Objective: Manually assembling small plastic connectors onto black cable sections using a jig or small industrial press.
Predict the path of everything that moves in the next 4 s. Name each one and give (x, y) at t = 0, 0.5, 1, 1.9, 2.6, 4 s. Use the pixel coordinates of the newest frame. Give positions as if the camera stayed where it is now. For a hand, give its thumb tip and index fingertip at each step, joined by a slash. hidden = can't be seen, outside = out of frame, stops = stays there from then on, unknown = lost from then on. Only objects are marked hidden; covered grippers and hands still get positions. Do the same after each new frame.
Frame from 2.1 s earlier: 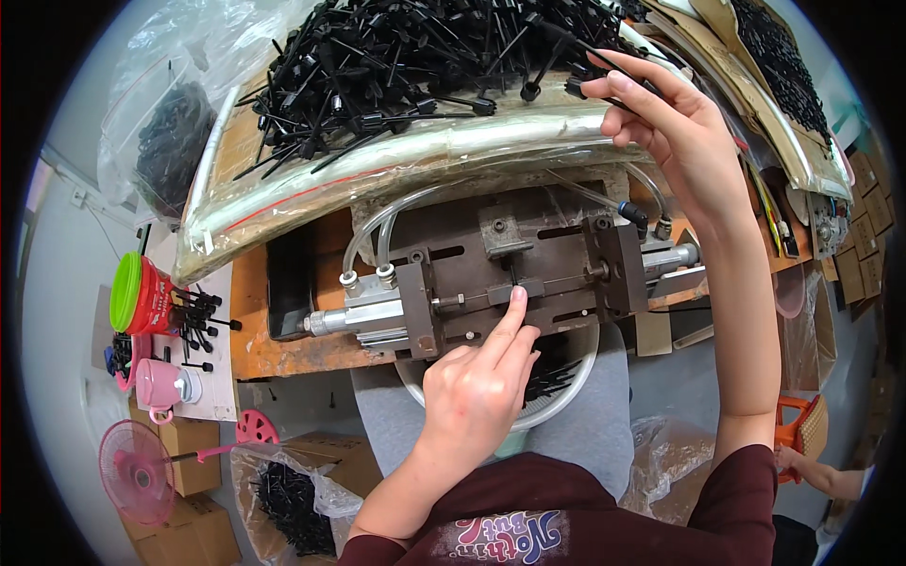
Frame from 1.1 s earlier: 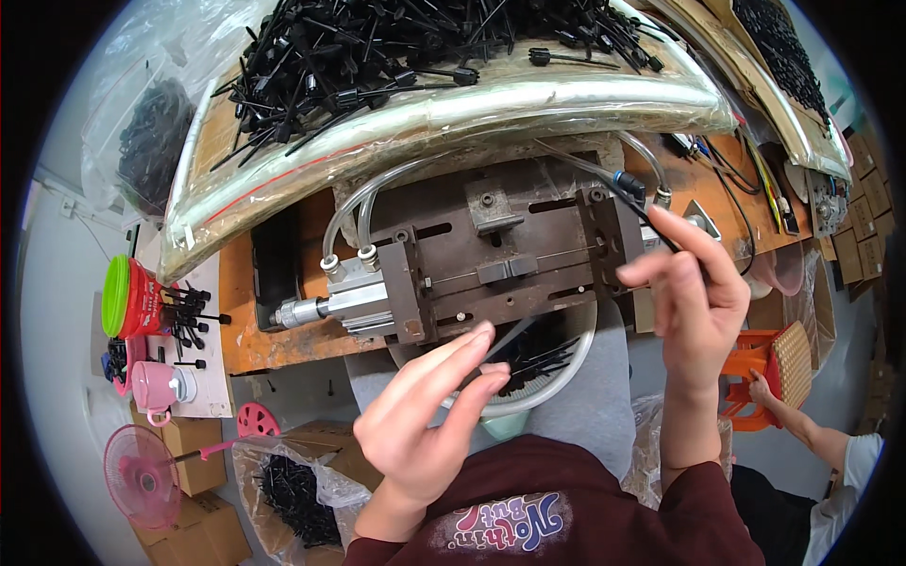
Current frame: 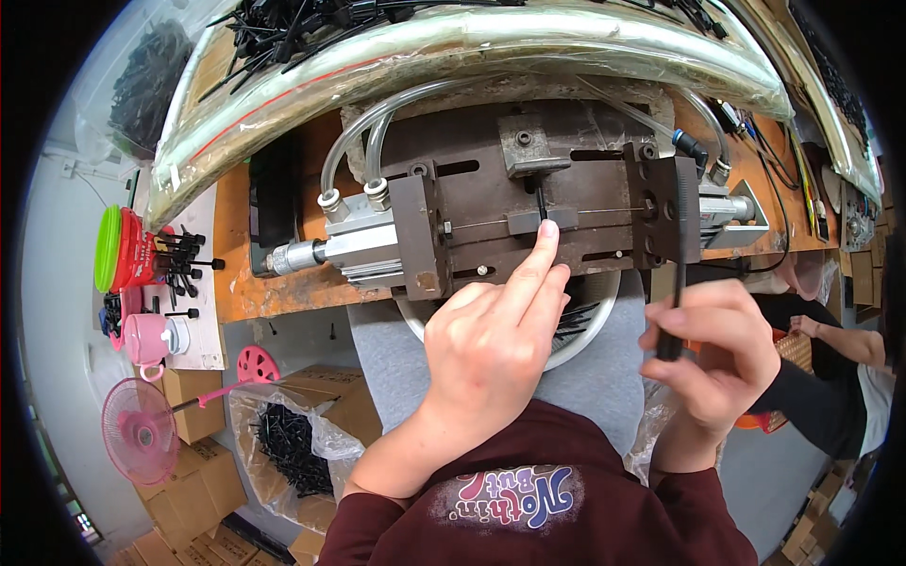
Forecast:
black plastic stem with cap: (542, 207) (548, 228) hidden hidden hidden hidden
black plastic stem with cap: (677, 297) (599, 265) (545, 207) (502, 396) (554, 391) (596, 422)
left hand: (554, 303)/(555, 275) (549, 336)/(551, 309) (544, 400)/(539, 367) (493, 384)/(492, 363) (513, 369)/(531, 363) (536, 388)/(541, 386)
right hand: (638, 374)/(668, 313) (598, 332)/(612, 306) (565, 301)/(563, 286) (508, 440)/(508, 418) (529, 420)/(535, 410) (527, 427)/(535, 421)

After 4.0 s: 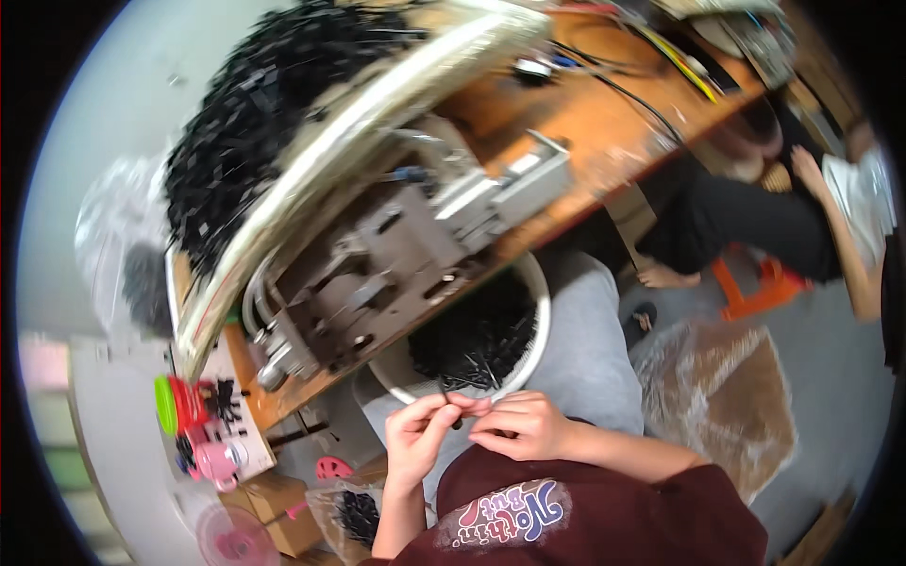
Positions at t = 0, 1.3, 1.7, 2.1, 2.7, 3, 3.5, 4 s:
black plastic stem with cap: (462, 417) (416, 429) (431, 473) (111, 275) (146, 292) (167, 248) (145, 214) hidden
left hand: (450, 405)/(462, 403) (415, 420)/(447, 430) (423, 442)/(431, 450) (73, 352)/(71, 350) (191, 383)/(185, 376) (163, 253)/(160, 243) (151, 222)/(147, 219) (117, 351)/(112, 347)
right hand: (476, 438)/(482, 432) (394, 374)/(392, 382) (453, 85)/(441, 109) (472, 308)/(461, 311) (445, 367)/(434, 353) (448, 400)/(442, 389) (476, 366)/(467, 362) (485, 362)/(482, 359)

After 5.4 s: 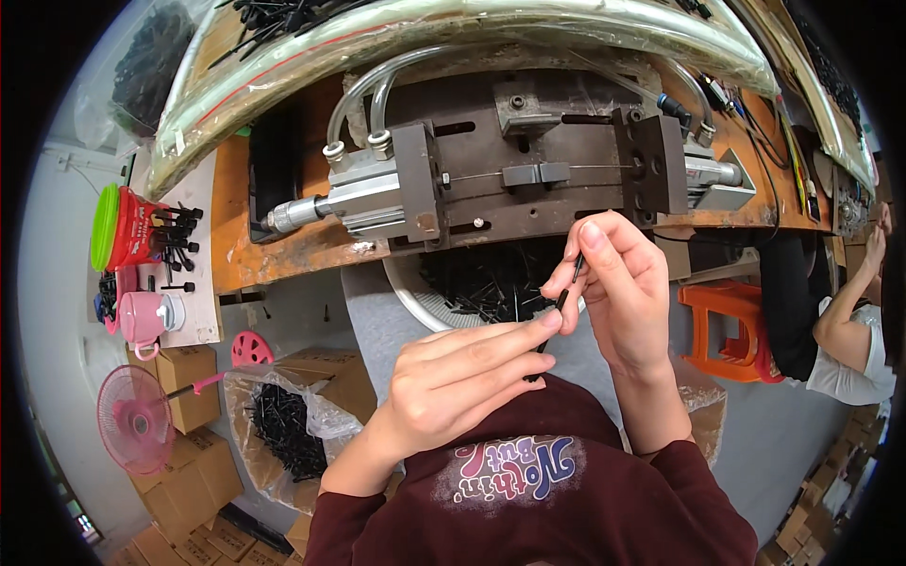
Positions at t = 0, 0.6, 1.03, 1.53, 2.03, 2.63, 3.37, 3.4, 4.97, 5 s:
black plastic stem with cap: (558, 308) (559, 316) (559, 316) (537, 189) (537, 163) (538, 166) hidden hidden hidden hidden
black plastic stem with cap: hidden hidden hidden hidden outside (633, 6) (535, 164) (536, 164) hidden hidden
left hand: (535, 384)/(540, 355) (531, 386)/(536, 358) (530, 388)/(536, 357) (541, 298)/(546, 266) (544, 259)/(546, 231) (558, 256)/(557, 211) outside outside (375, 396)/(338, 364) (385, 395)/(355, 361)
right hand: (590, 227)/(566, 250) (586, 251)/(558, 257) (585, 265)/(559, 266) (618, 209)/(621, 184) outside (620, 17)/(647, 11) (544, 253)/(551, 234) (544, 255)/(551, 236) (504, 304)/(516, 284) (500, 306)/(512, 285)

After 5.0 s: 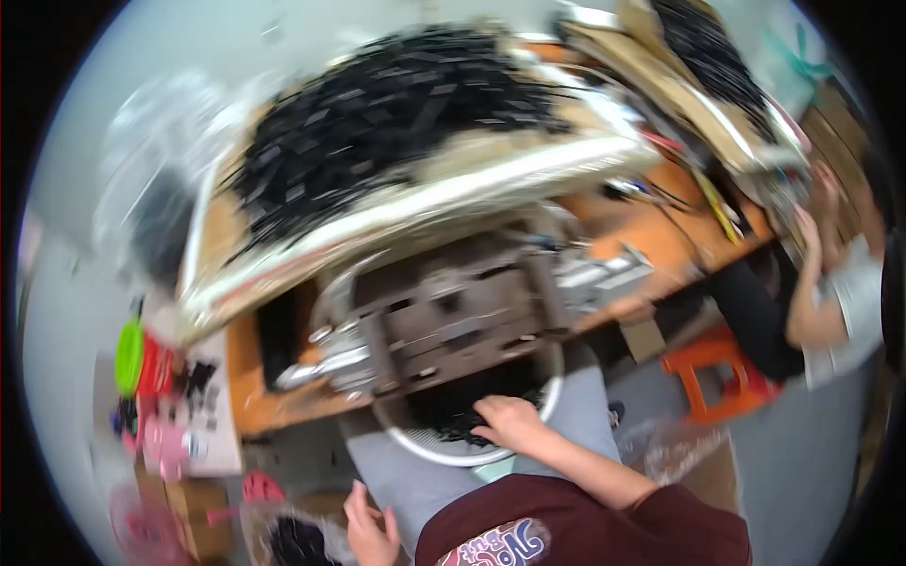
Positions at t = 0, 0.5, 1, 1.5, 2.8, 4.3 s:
left hand: (392, 516)/(361, 488) (351, 523)/(335, 506) (406, 485)/(411, 469) (429, 476)/(430, 462) (466, 479)/(466, 456) (458, 439)/(456, 418)
right hand: (480, 430)/(486, 410) (479, 447)/(483, 426) (473, 467)/(473, 446) (473, 454)/(469, 445) unknown

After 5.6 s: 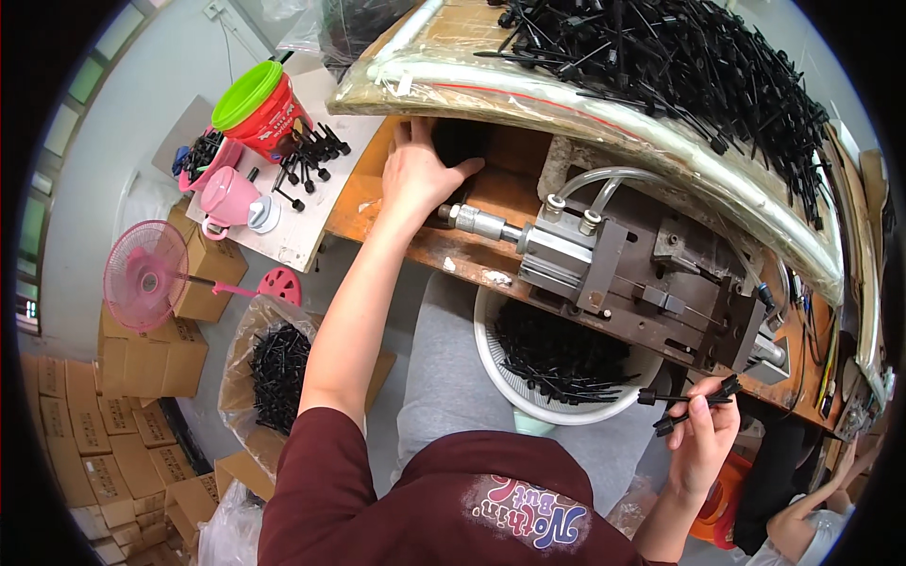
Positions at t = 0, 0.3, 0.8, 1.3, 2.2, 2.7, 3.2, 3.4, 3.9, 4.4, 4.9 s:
black plastic stem with cap: (668, 398) (660, 395) (662, 347) (659, 297) (663, 286) (660, 324) hidden hidden hidden hidden hidden
black plastic stem with cap: (679, 419) (671, 417) (666, 414) (695, 400) (713, 397) (665, 383) (661, 287) (663, 286) hidden hidden hidden
black plastic stem with cap: (719, 392) (712, 384) (706, 382) (733, 408) (727, 388) (741, 393) (731, 390) (713, 375) (659, 300) (652, 282) (645, 311)
black plastic stem with cap: hidden hidden hidden hidden hidden hidden hidden hidden hidden (699, 126) (717, 133)
left hand: (472, 162)/(415, 115) (516, 287)/(513, 251) (622, 430)/(640, 405) (627, 372)/(642, 349) (629, 376)/(648, 345) (631, 394)/(657, 371) (630, 362)/(645, 340) (628, 363)/(645, 341) (710, 136)/(690, 116) (720, 147)/(684, 113) (720, 143)/(710, 114)
right hand: (698, 394)/(697, 388) (691, 388)/(690, 381) (687, 386)/(679, 375) (697, 413)/(705, 395) (700, 395)/(692, 389) (765, 409)/(722, 370) (723, 448)/(738, 390) (679, 429)/(711, 394) (635, 377)/(648, 364) (632, 357)/(638, 348) (610, 384)/(624, 370)

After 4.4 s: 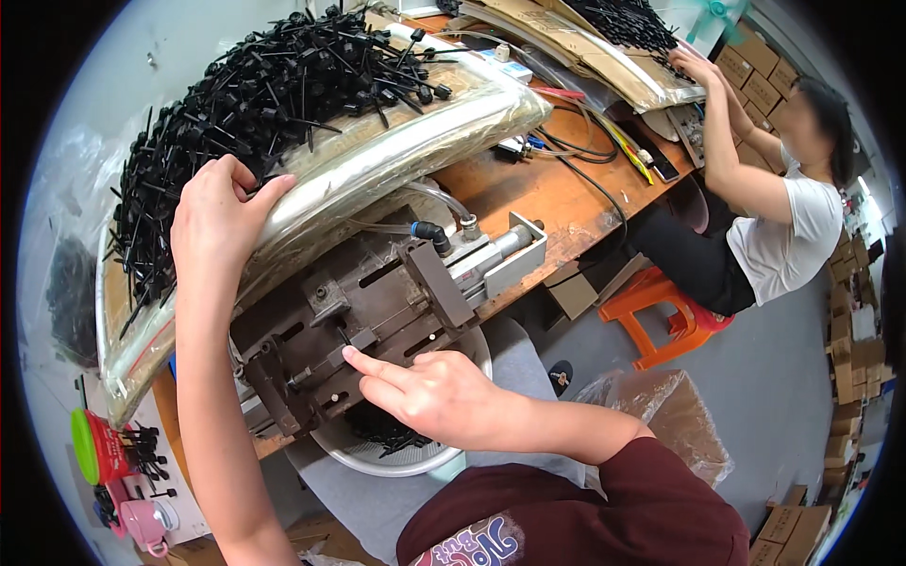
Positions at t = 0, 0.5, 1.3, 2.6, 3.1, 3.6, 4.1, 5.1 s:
black plastic stem with cap: (344, 337) (360, 362) hidden hidden hidden hidden hidden hidden
black plastic stem with cap: (255, 191) (267, 178) (203, 287) (355, 334) (355, 328) hidden hidden hidden
black plastic stem with cap: hidden hidden hidden (315, 131) (326, 180) (342, 356) (354, 329) hidden
black plastic stem with cap: hidden hidden hidden (277, 186) (277, 186) (277, 186) (298, 186) (394, 394)
left hand: (283, 181)/(240, 198) (272, 184)/(252, 172) (202, 302)/(197, 268) (399, 406)/(386, 388) (397, 400)/(382, 381) (389, 420)/(356, 387) (401, 397)/(386, 381) (431, 472)/(410, 452)
right hand: (395, 396)/(388, 388) (399, 433)/(393, 416) (385, 429)/(383, 408) (314, 118)/(312, 105) (353, 172)/(345, 163) (337, 242)/(309, 219) (341, 179)/(332, 168) (393, 322)/(376, 351)

